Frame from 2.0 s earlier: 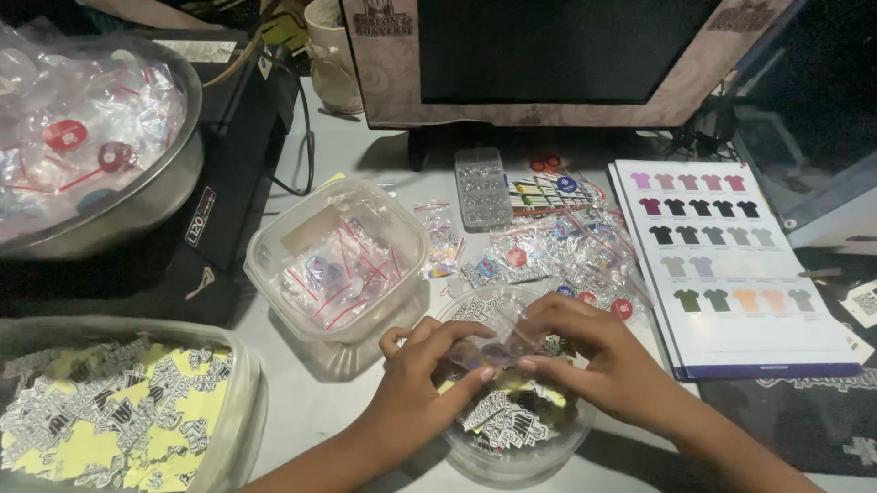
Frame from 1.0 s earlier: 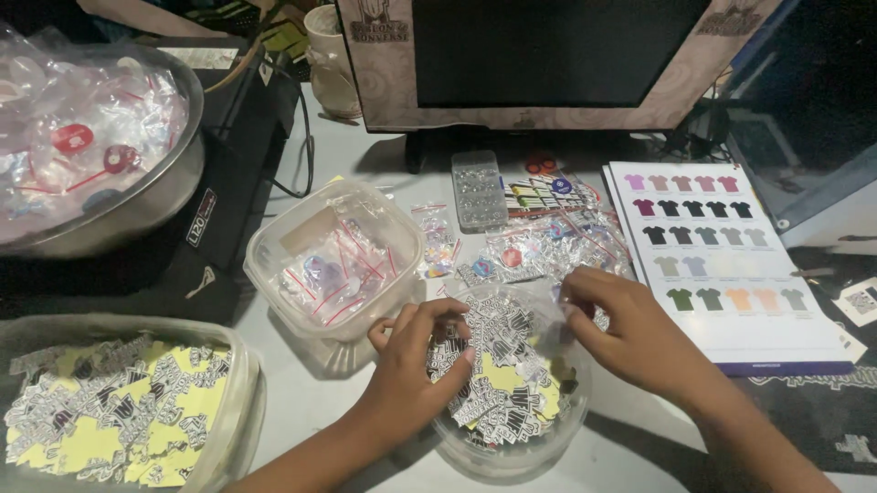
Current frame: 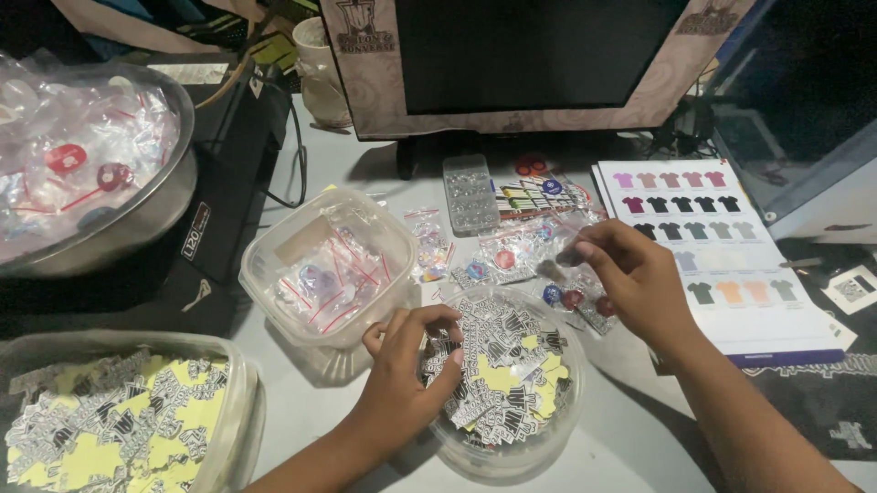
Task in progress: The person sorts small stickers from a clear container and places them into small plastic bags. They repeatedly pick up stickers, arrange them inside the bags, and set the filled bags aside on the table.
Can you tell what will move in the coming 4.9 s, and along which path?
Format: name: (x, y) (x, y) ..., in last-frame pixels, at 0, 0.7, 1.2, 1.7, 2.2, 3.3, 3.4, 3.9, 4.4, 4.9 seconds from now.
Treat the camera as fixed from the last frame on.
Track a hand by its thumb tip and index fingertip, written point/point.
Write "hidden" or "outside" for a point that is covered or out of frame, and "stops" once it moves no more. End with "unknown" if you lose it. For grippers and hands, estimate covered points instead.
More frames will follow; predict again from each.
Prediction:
small zip bag with colorful pin and stickers: (556, 255) (571, 249) (580, 249) stops
small clear zip bag with red seal: hidden hidden hidden hidden hidden (513, 324) (510, 323) (497, 333) (491, 330) (486, 324)
left hand: (457, 357)/(459, 323) (458, 360)/(459, 332) (297, 363)/(243, 366) (329, 256)/(321, 246) (318, 272)/(335, 261) (479, 322)/(498, 312) (483, 330)/(498, 312) (522, 361)/(501, 306) (519, 356)/(502, 305) (505, 340)/(489, 300)
right hand: (582, 247)/(578, 250) (587, 245)/(581, 216) (559, 261)/(566, 228) (557, 265)/(571, 227) (562, 266)/(569, 227) (541, 301)/(531, 285) (539, 309)/(534, 292) (527, 330)/(520, 313) (519, 351)/(499, 327) (518, 340)/(519, 327)

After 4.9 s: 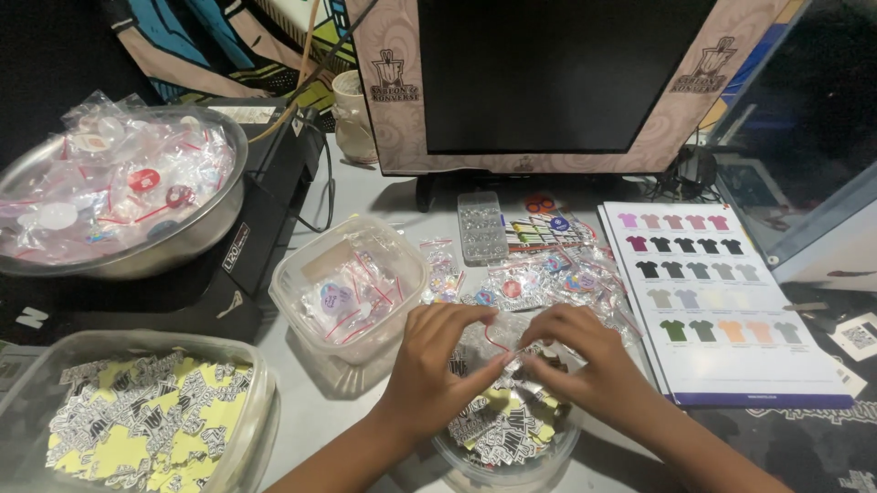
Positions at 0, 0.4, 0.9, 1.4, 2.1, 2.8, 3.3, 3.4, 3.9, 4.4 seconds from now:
small clear zip bag with red seal: (491, 344) (488, 344) (493, 345) (507, 348) (516, 354) (520, 359) (524, 358) stops
black-and-white logo sticker: hidden hidden (544, 312) (526, 340) (526, 350) hidden hidden hidden hidden hidden
left hand: (507, 358)/(494, 319) (511, 356)/(497, 322) (513, 365)/(499, 322) (519, 357)/(515, 322) (518, 360)/(513, 333) (520, 367)/(516, 344) (518, 365)/(524, 341) (515, 367)/(522, 342) (529, 374)/(532, 337) (523, 370)/(528, 335)
right hand: (521, 362)/(522, 350) (505, 409)/(511, 395) (554, 328)/(552, 322) (531, 352)/(542, 364) (531, 360)/(548, 366) (537, 365)/(536, 363) (539, 365)/(541, 368) (536, 361)/(539, 365) (535, 350)/(527, 351) (531, 356)/(542, 355)

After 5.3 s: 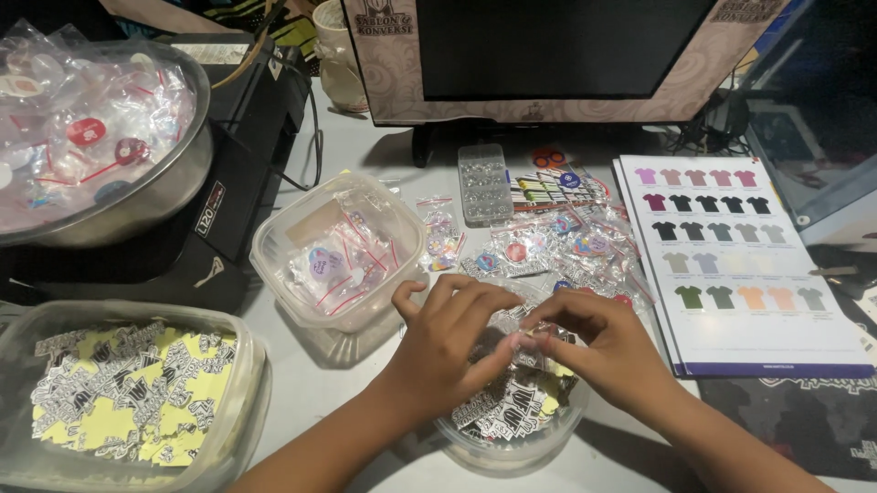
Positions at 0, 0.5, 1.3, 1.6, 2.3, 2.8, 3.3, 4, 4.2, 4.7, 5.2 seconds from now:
small clear zip bag with red seal: (518, 340) (524, 350) (523, 348) (524, 347) (521, 354) (520, 353) (520, 347) (530, 341) (533, 343) (510, 356) (514, 366)
left hand: (514, 335)/(517, 306) (515, 339)/(509, 339) (519, 347)/(514, 331) (513, 337)/(508, 333) (515, 345)/(508, 344) (514, 339)/(511, 332) (510, 330)/(506, 332) (543, 360)/(538, 299) (543, 374)/(536, 313) (527, 373)/(514, 327) (536, 383)/(521, 329)
right hand: (523, 340)/(528, 333) (524, 354)/(526, 323) (522, 361)/(522, 321) (525, 362)/(523, 316) (523, 351)/(541, 350) (526, 342)/(534, 342) (526, 344)/(533, 341) (539, 328)/(554, 333) (529, 340)/(519, 333) (521, 346)/(521, 356) (523, 354)/(517, 367)

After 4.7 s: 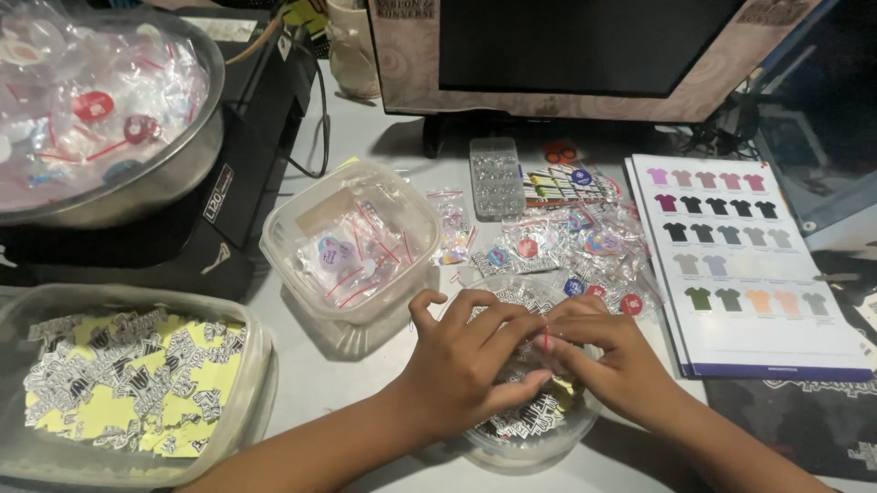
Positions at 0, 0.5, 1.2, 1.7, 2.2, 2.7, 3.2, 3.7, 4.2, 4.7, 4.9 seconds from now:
small clear zip bag with red seal: (530, 353) (535, 364) (499, 319) (496, 320) (503, 327) (518, 342) (531, 346) (537, 356) stops
black-and-white logo sticker: hidden hidden hidden hidden (573, 295) (539, 330) hidden hidden hidden hidden hidden
left hand: (550, 372)/(538, 325) (558, 382)/(546, 327) (528, 339)/(514, 293) (528, 339)/(510, 294) (532, 348)/(525, 298) (536, 362)/(528, 309) (543, 365)/(535, 316) (547, 378)/(546, 326) (528, 337)/(530, 344) stops
right hand: (541, 344)/(538, 353) (543, 352)/(534, 365) (494, 420)/(522, 371) (526, 356)/(530, 350) (575, 312)/(581, 313) (547, 330)/(546, 316) (534, 345)/(529, 328) (527, 362)/(564, 359) (545, 345)/(567, 344) (539, 349)/(553, 345) (540, 347)/(540, 343)

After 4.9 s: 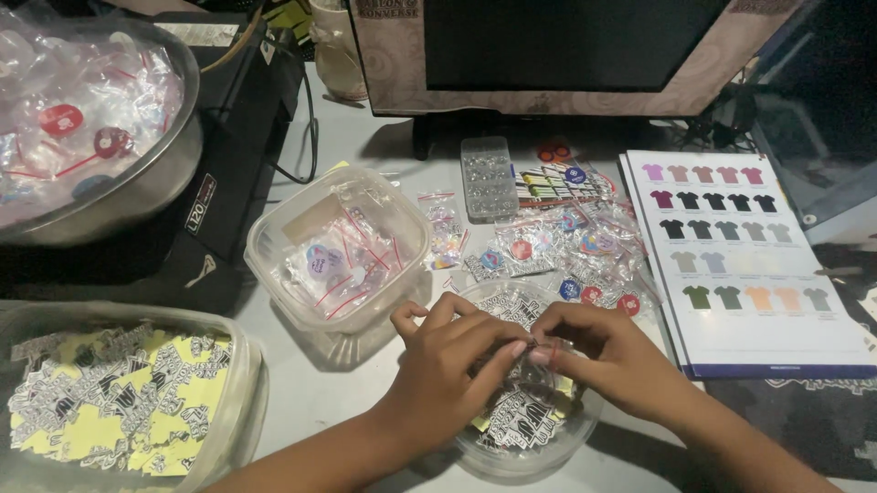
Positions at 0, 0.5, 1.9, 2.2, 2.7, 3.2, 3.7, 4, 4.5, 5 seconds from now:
small clear zip bag with red seal: (528, 363) (516, 331) (531, 326) (526, 325) (524, 343) (526, 352) (490, 329) (486, 330) (491, 332) (519, 357)
black-and-white logo sticker: hidden hidden hidden hidden hidden hidden hidden hidden (566, 303) (538, 339)
left hand: (520, 344)/(525, 350) (511, 343)/(523, 306) (514, 346)/(519, 309) (518, 349)/(522, 310) (531, 377)/(533, 302) (533, 376)/(528, 316) (519, 348)/(507, 287) (514, 345)/(499, 294) (518, 349)/(505, 297) (534, 376)/(525, 325)
right hand: (533, 355)/(533, 350) (541, 334)/(543, 332) (554, 312)/(553, 335) (547, 321)/(550, 331) (538, 347)/(541, 342) (548, 343)/(538, 328) (508, 394)/(524, 374) (527, 363)/(533, 368) (570, 318)/(572, 307) (541, 354)/(550, 342)

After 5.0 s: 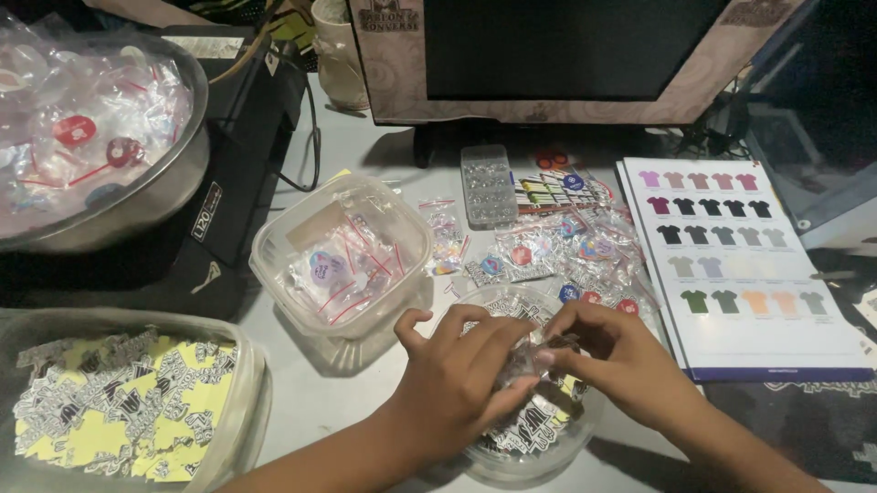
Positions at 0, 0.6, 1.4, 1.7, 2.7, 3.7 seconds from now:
small clear zip bag with red seal: (521, 360) (535, 366) (525, 364) (537, 378) (534, 381) (529, 328)
left hand: (536, 378)/(526, 328) (545, 384)/(542, 332) (546, 381)/(539, 328) (545, 389)/(549, 343) (555, 396)/(551, 342) (505, 331)/(500, 300)
right hand: (542, 357)/(551, 346) (535, 361)/(528, 366) (533, 360)/(521, 358) (529, 375)/(563, 379) (540, 374)/(569, 378) (565, 323)/(551, 301)

